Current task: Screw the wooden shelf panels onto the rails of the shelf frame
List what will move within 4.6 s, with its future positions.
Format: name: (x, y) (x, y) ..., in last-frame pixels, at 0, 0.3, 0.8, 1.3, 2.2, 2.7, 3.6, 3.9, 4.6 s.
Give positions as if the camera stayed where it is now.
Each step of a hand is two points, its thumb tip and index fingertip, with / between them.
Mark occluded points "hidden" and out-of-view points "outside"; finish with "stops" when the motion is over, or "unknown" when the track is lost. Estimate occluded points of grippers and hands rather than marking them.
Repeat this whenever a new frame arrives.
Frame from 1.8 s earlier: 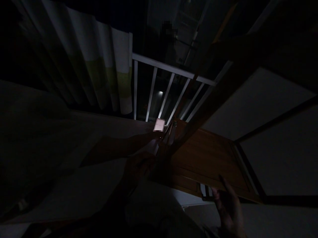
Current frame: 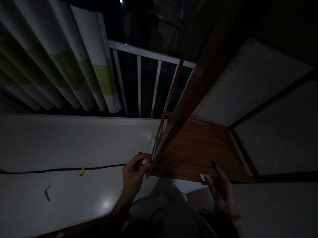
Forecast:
small metal screw: (151, 163) (152, 161) (152, 161) (153, 162) (154, 166) (156, 168) (155, 167) (155, 167) hidden
left hand: (149, 163)/(149, 159) (148, 162)/(149, 160) (148, 162)/(150, 161) (150, 163)/(151, 162) (150, 165)/(148, 170) (152, 168)/(152, 170) (151, 166)/(152, 169) (151, 165)/(153, 170) (152, 165)/(150, 175)
right hand: (209, 177)/(214, 164) (214, 169)/(213, 164) (216, 169)/(217, 164) (215, 171)/(218, 166) (215, 170)/(216, 165) (217, 171)/(218, 166) stops

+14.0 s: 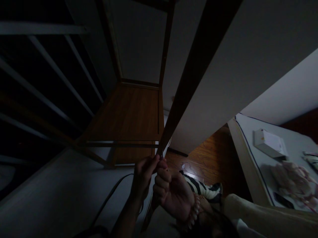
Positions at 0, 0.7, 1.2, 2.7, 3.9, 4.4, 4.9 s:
metal hex key: (162, 159) (164, 164) (165, 167) (164, 163) (166, 161) stops
left hand: (160, 155)/(164, 159) (165, 154)/(168, 159) (167, 158)/(168, 165) (166, 156)/(166, 160) (170, 155)/(169, 160) (168, 155)/(168, 157) (167, 153)/(165, 157)
right hand: (164, 172)/(168, 172) (166, 168)/(165, 182) (165, 171)/(165, 177) (162, 171)/(159, 179) (166, 168)/(163, 170) (163, 163)/(160, 173) (166, 164)/(164, 174)

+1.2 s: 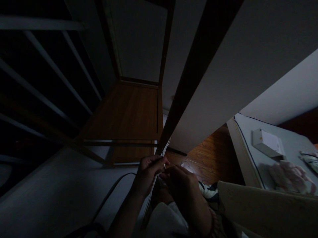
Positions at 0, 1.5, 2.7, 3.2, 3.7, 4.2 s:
metal hex key: (164, 167) (163, 162) (166, 160) stops
left hand: (166, 158)/(167, 164) (165, 155)/(165, 159) (169, 155)/(169, 160) (167, 154)/(167, 157) (166, 153)/(164, 157) (167, 152)/(168, 156)
right hand: (164, 171)/(164, 176) (161, 170)/(158, 179) (165, 168)/(162, 170) (162, 163)/(159, 172) (165, 164)/(163, 174) (163, 162)/(163, 181)

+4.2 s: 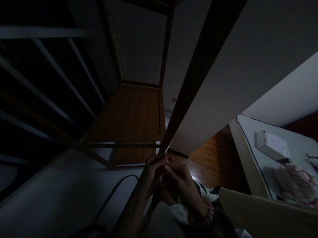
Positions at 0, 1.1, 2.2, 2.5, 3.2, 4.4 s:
right hand: (164, 165)/(165, 184) (167, 170)/(165, 172) (167, 167)/(165, 172) (165, 164)/(163, 173) (165, 165)/(163, 173) (168, 163)/(164, 171)

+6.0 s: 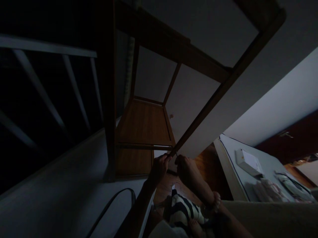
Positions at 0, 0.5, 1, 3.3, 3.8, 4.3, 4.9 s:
left hand: (170, 157)/(173, 161) (170, 157)/(172, 161) (169, 158)/(172, 161) (171, 166)/(169, 166) unknown

